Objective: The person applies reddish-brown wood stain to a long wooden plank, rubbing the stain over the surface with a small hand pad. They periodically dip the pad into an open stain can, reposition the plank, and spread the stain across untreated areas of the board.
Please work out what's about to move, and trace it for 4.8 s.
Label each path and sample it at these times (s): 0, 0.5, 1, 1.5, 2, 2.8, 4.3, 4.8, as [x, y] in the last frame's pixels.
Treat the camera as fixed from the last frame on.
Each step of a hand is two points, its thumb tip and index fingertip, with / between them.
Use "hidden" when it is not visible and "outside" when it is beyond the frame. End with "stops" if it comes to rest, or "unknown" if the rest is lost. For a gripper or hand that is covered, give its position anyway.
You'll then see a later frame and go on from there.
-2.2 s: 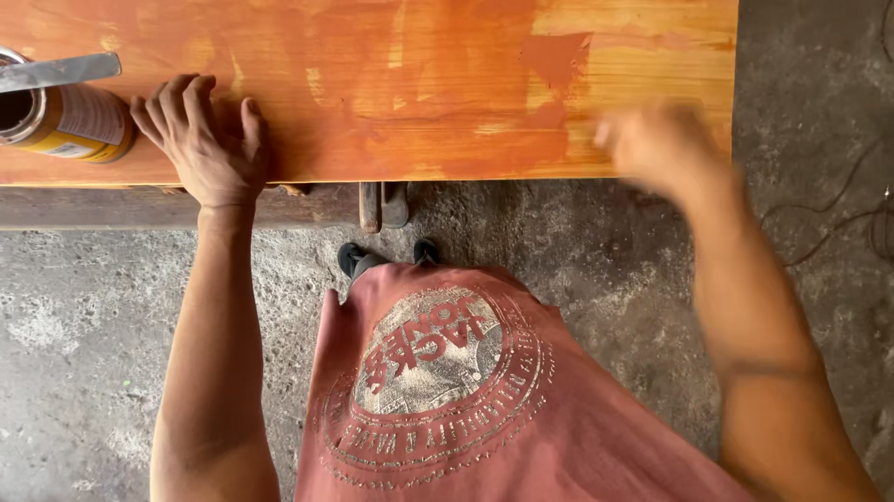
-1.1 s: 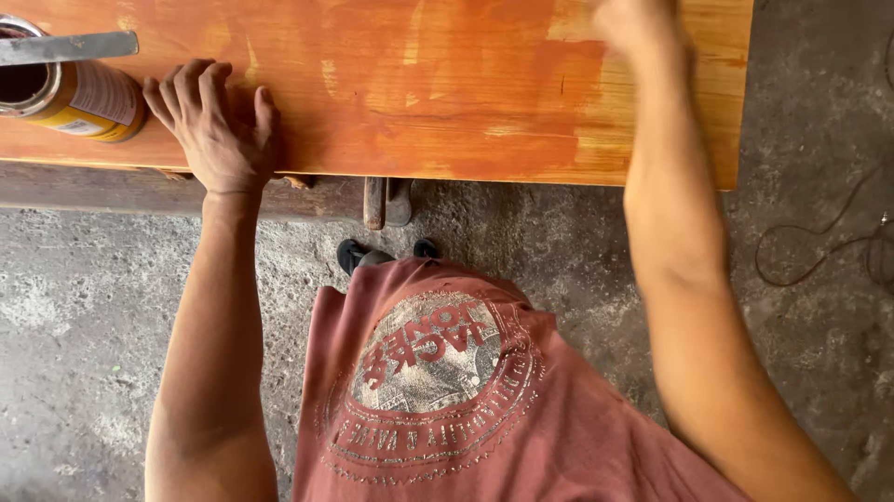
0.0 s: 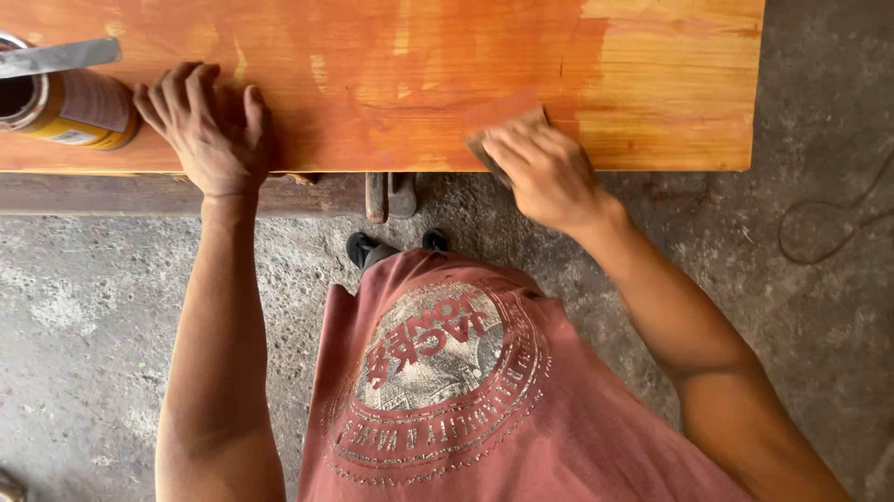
flat dark scraper pad: [500, 144] [605, 174] [572, 125] [639, 112] [622, 88] [539, 147] [672, 135] [748, 118]
left hand: [250, 91]/[213, 71] [240, 95]/[208, 76] [249, 105]/[219, 80] [259, 120]/[229, 85] [359, 144]/[337, 95] [410, 146]/[386, 93] [396, 130]/[369, 85] [401, 131]/[371, 84]
right hand: [511, 148]/[492, 141] [611, 197]/[592, 172] [564, 155]/[581, 116] [623, 134]/[630, 122] [608, 117]/[601, 128] [562, 182]/[562, 162] [677, 156]/[668, 143] [736, 131]/[732, 119]

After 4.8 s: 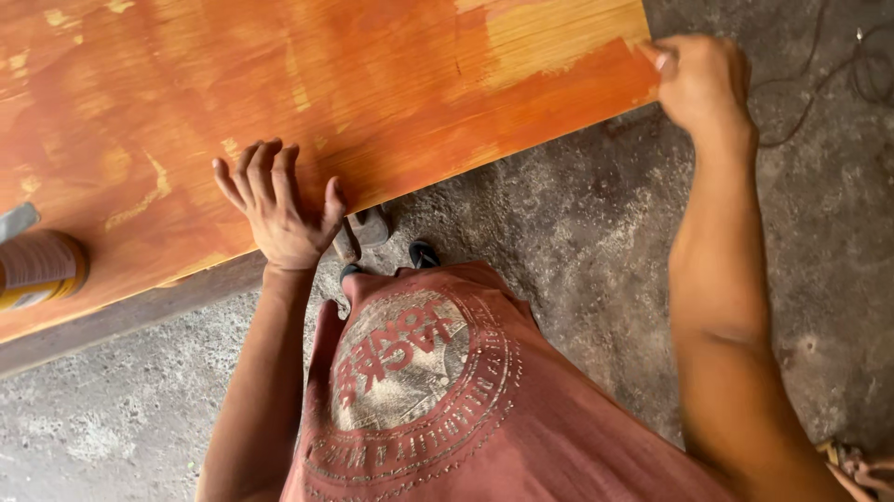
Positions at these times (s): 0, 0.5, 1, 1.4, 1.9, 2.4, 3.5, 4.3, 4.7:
flat dark scraper pad: [647, 52] outside [383, 237] [251, 318] [38, 363] outside outside outside [330, 206]
long narrow metal blade: [17, 222] [17, 222] [17, 222] [17, 222] [18, 218] [10, 213] outside outside outside
left hand: [337, 179]/[293, 148] [335, 167]/[287, 136] [395, 265]/[359, 238] [235, 325]/[215, 328] [34, 393]/[49, 401] outside outside outside [309, 225]/[308, 197]
right hand: [640, 67]/[634, 57] [470, 5]/[464, 10] [397, 224]/[381, 223] [246, 299]/[190, 301] [89, 195]/[25, 190] [42, 188]/[34, 182] [61, 241]/outside [35, 216]/outside [343, 211]/[297, 172]

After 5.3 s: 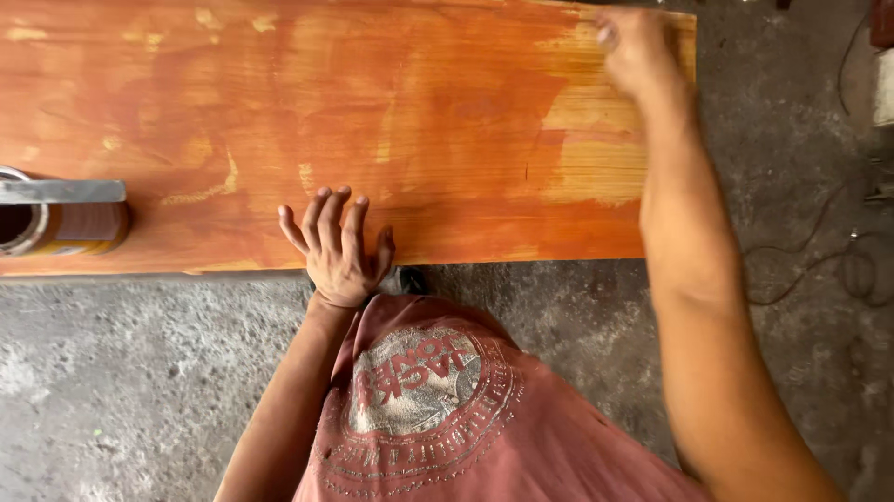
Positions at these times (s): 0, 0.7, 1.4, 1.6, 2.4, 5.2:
flat dark scraper pad: [599, 25] [554, 103] [615, 5] [589, 59] [632, 20] [650, 55]
right hand: [603, 36]/[595, 18] [585, 98]/[581, 91] [625, 10]/outside [600, 71]/[589, 53] [636, 42]/[632, 31] [643, 69]/[637, 55]

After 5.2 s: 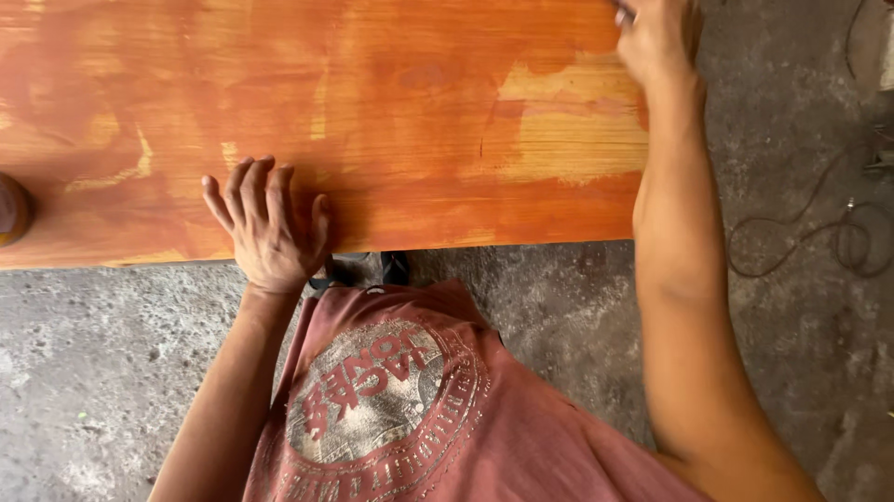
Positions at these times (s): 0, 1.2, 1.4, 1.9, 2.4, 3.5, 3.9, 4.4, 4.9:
flat dark scraper pad: [622, 8] [617, 52] [511, 154] [481, 143] [505, 154] [552, 114] [575, 134] [580, 50] [572, 72]
right hand: [614, 25]/[606, 8] [611, 85]/[603, 72] [543, 143]/[533, 135] [522, 130]/[501, 129] [529, 131]/[507, 129] [561, 145]/[549, 137] [571, 156]/[554, 149] [593, 80]/[594, 68] [581, 93]/[572, 90]

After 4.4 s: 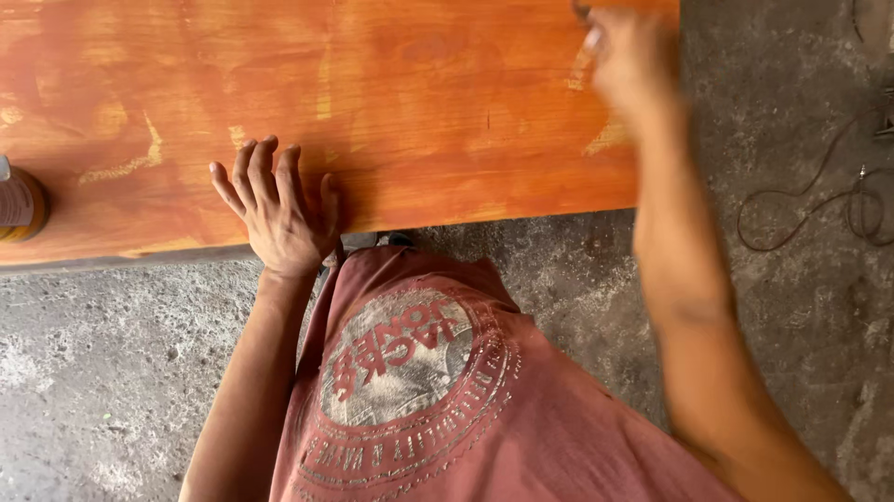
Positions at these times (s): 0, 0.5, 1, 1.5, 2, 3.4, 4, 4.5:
flat dark scraper pad: [584, 14] [577, 38] [618, 131] [588, 136] [650, 145] hidden [677, 189] [663, 192]
left hand: [330, 180]/[293, 147] [328, 179]/[292, 147] [320, 186]/[283, 155] [320, 185]/[286, 155] [315, 186]/[279, 156] [322, 179]/[286, 149] [312, 186]/[279, 159] [316, 177]/[283, 151]
right hand: [598, 44]/[599, 32] [587, 59]/[576, 57] [620, 145]/[609, 130] [604, 138]/[590, 139] [657, 151]/[640, 142] unknown

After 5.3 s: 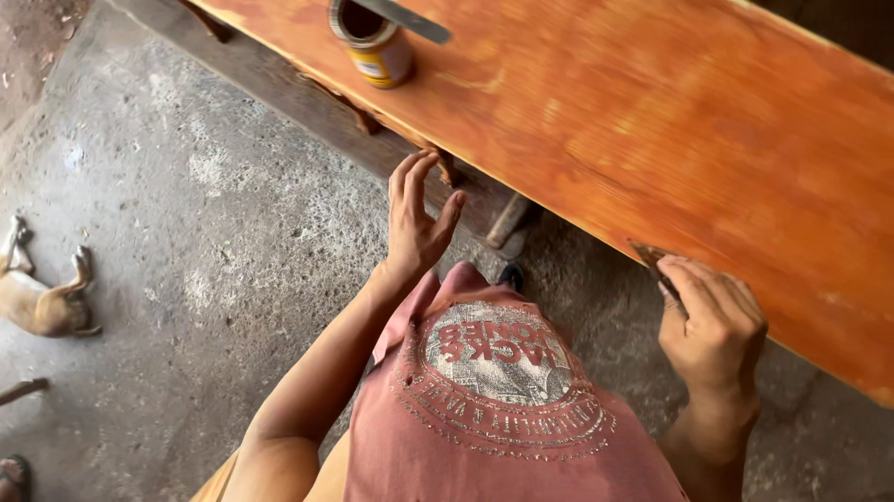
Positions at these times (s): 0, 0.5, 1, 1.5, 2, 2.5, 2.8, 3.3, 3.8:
long wooden plank: [601, 119] [601, 119] [601, 119] [601, 119] [601, 119] [601, 119] [601, 119] [601, 119] outside
flat dark scraper pad: [657, 265] [467, 230] [494, 188] [284, 76] [298, 140] [294, 94] stops
open yellow stain can: [372, 42] [372, 42] [394, 30] [210, 104] [291, 111] [300, 108] stops
long narrow metal blade: [398, 15] [398, 15] [404, 13] [214, 85] [293, 102] [287, 92] hidden hidden hidden
left hand: [461, 194]/[433, 154] [427, 107]/[369, 54] [426, 75]/[387, 8] [251, 125]/[184, 79] [304, 121]/[274, 81] [290, 133]/[273, 100] [246, 156]/[246, 156] outside outside
right hand: [669, 278]/[666, 260] [491, 249]/[483, 234] [504, 190]/[512, 178] [311, 84]/[308, 72] [309, 131]/[311, 132] [301, 81]/[310, 76] [284, 118]/[302, 99] [372, 118]/[367, 113] [506, 166]/[507, 170]

